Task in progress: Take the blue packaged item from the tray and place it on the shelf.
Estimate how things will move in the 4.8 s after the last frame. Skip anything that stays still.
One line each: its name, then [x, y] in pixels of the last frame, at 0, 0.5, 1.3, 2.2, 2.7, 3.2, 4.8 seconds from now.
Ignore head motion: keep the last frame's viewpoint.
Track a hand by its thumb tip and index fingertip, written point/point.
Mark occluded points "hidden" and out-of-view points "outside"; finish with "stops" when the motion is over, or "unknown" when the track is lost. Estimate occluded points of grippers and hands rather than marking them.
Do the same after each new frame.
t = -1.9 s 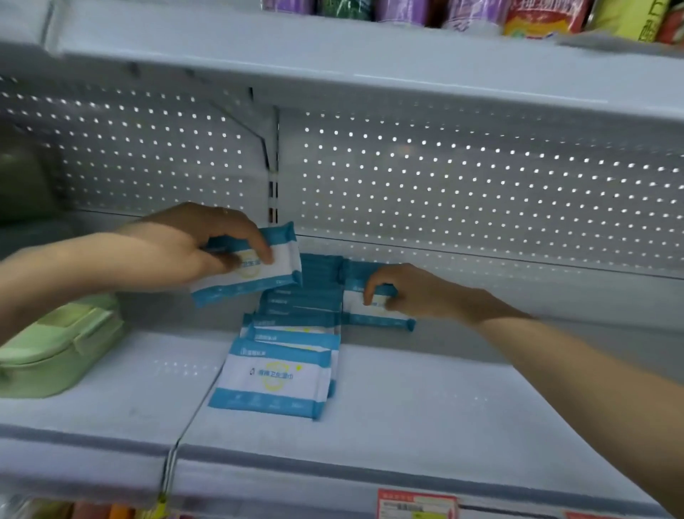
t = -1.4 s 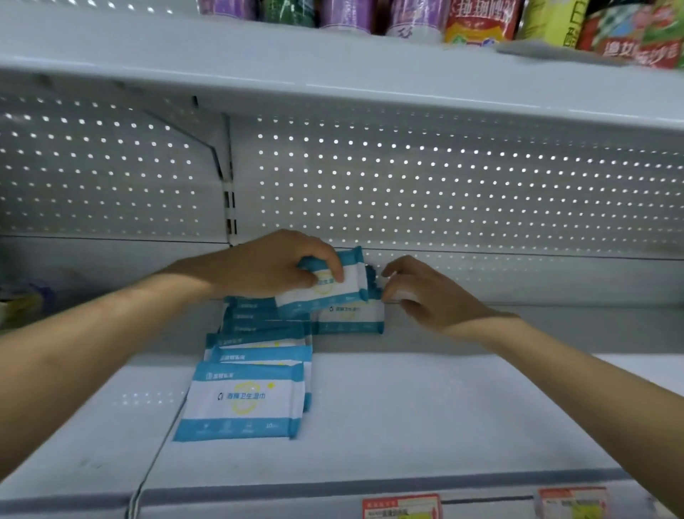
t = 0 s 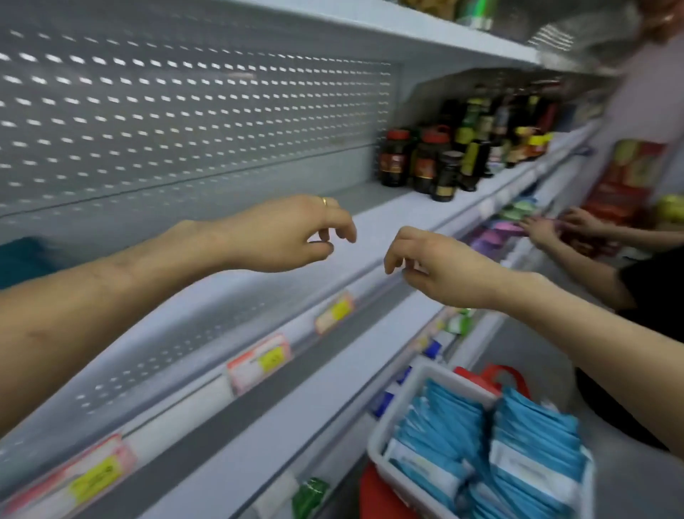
blue and white wet wipes pack: [534, 472] [534, 472] [539, 459] outside [619, 489] [403, 303] [1, 357]
blue and white wet wipes pack: hidden hidden hidden [551, 463] [561, 426] [282, 249] hidden
left hand: [334, 248]/[356, 245] [460, 383]/[483, 381] [457, 425]/[476, 424] [535, 467]/[550, 481] [508, 417]/[533, 429] [251, 259]/[289, 256] unknown
right hand: [420, 273]/[400, 274] [588, 468]/[564, 452] [556, 500]/[533, 487] outside outside/[631, 497] [426, 306]/[398, 302] [144, 259]/[100, 260]

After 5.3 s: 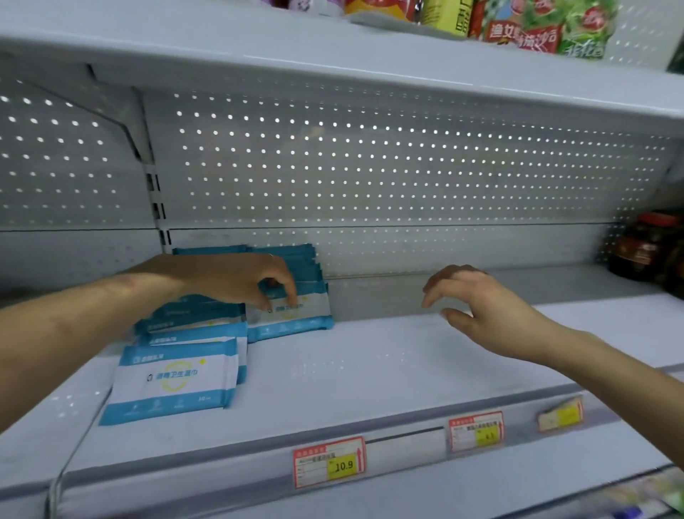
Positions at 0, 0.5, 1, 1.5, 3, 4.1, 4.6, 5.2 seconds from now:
blue and white wet wipes pack: hidden hidden outside outside outside [426, 302] [302, 325] [298, 333]
blue and white wet wipes pack: hidden hidden hidden hidden outside [321, 318] [212, 298] [275, 299]
right hand: [448, 315]/[426, 309] [579, 367]/[556, 359] outside outside outside [443, 296]/[410, 307] [327, 310]/[294, 328] [306, 322]/[282, 297]

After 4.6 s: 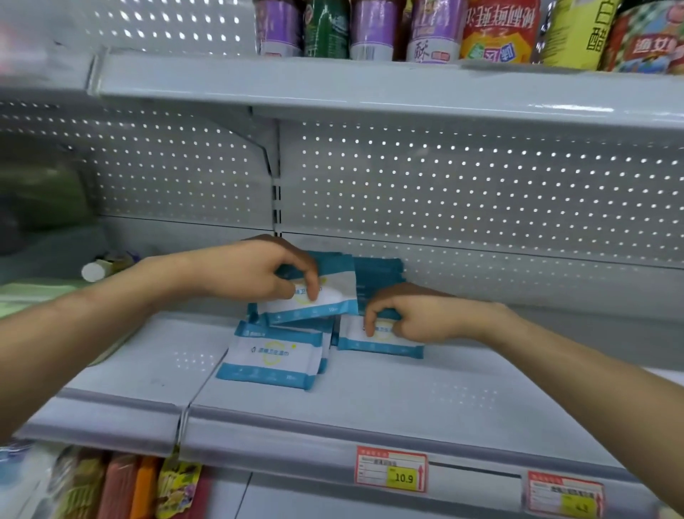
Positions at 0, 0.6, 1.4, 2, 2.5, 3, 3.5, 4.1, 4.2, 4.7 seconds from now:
blue and white wet wipes pack: [310, 292] [360, 303] [378, 342] [375, 351] stops
left hand: [291, 291]/[320, 299] [341, 293]/[369, 302] [365, 337]/[386, 348] [477, 352]/[509, 361] outside outside outside outside outside outside
right hand: [407, 324]/[373, 334] [384, 331]/[366, 304] [520, 360]/[493, 348] [642, 420]/[606, 398] outside outside outside unknown

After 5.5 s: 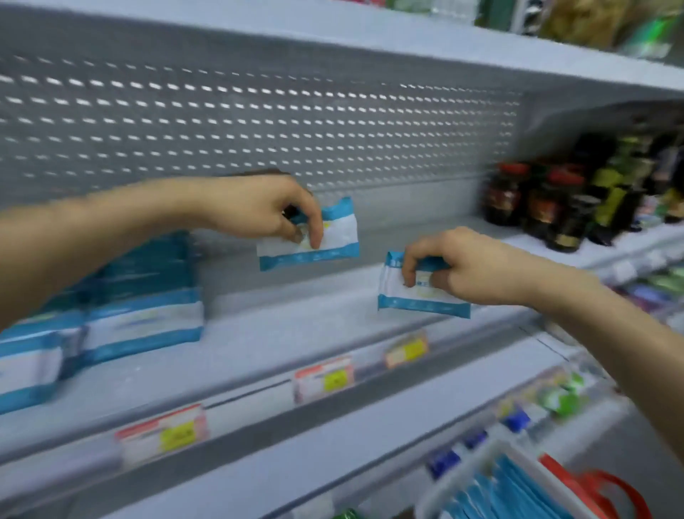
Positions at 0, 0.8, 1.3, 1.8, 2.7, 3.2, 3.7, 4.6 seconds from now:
blue and white wet wipes pack: [424, 287] [136, 328] [143, 339] stops
blue and white wet wipes pack: [309, 235] outside outside [63, 254] [225, 232] [221, 239] [227, 244] [227, 244]
left hand: [291, 243]/[308, 247] outside outside [66, 254]/[85, 253] [219, 236]/[232, 234] [205, 221]/[224, 225] [300, 224]/[318, 228] [500, 490]/[520, 491]
right hand: [435, 278]/[404, 282] [138, 310]/[96, 334] [139, 328]/[107, 343] [165, 320]/[128, 334] [283, 331]/[241, 339] unknown

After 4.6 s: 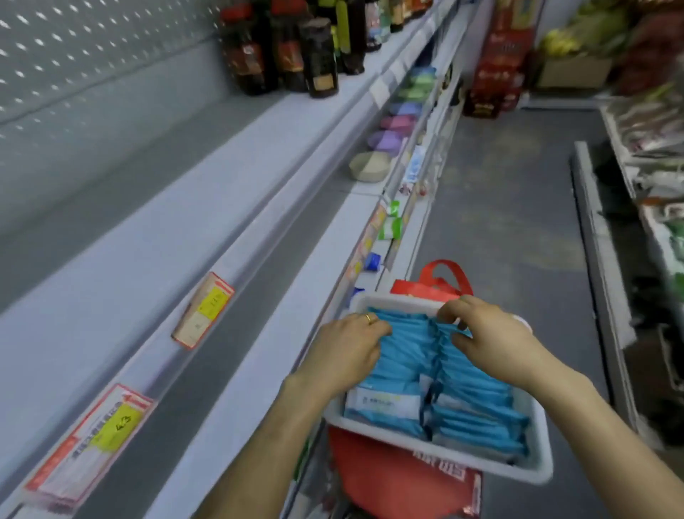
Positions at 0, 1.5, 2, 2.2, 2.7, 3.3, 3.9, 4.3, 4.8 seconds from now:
blue and white wet wipes pack: [385, 402] [389, 411] [382, 373] [356, 333] [226, 288] outside outside outside hidden
blue and white wet wipes pack: hidden [472, 438] [458, 390] [431, 343] [344, 241] outside outside outside outside
left hand: [373, 348]/[387, 335] [379, 420]/[395, 424] [361, 368]/[381, 369] [327, 333]/[348, 331] [183, 304]/[220, 290] outside outside outside outside
right hand: [454, 339]/[440, 323] [480, 445]/[452, 445] [472, 378]/[438, 375] [447, 329]/[415, 335] [355, 215]/[326, 241] [67, 220]/[21, 267] [8, 230]/outside outside outside

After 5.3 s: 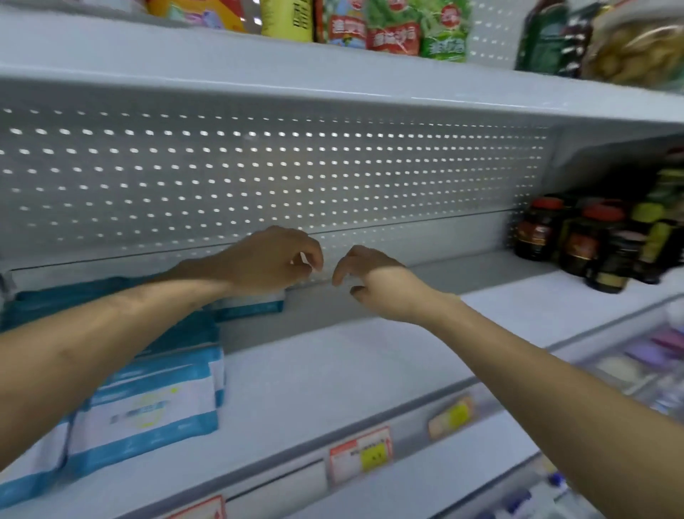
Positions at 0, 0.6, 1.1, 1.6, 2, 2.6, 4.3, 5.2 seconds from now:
blue and white wet wipes pack: hidden outside outside outside outside outside [534, 403] [68, 288]
blue and white wet wipes pack: hidden hidden outside outside outside outside outside [255, 299]
left hand: [306, 267]/[320, 271] [575, 404]/[595, 402] outside outside outside outside [512, 384]/[547, 396] [63, 297]/[83, 285]
right hand: [360, 290]/[338, 284] [679, 469]/[652, 432] outside outside outside outside outside/[683, 421] [274, 284]/[245, 299]

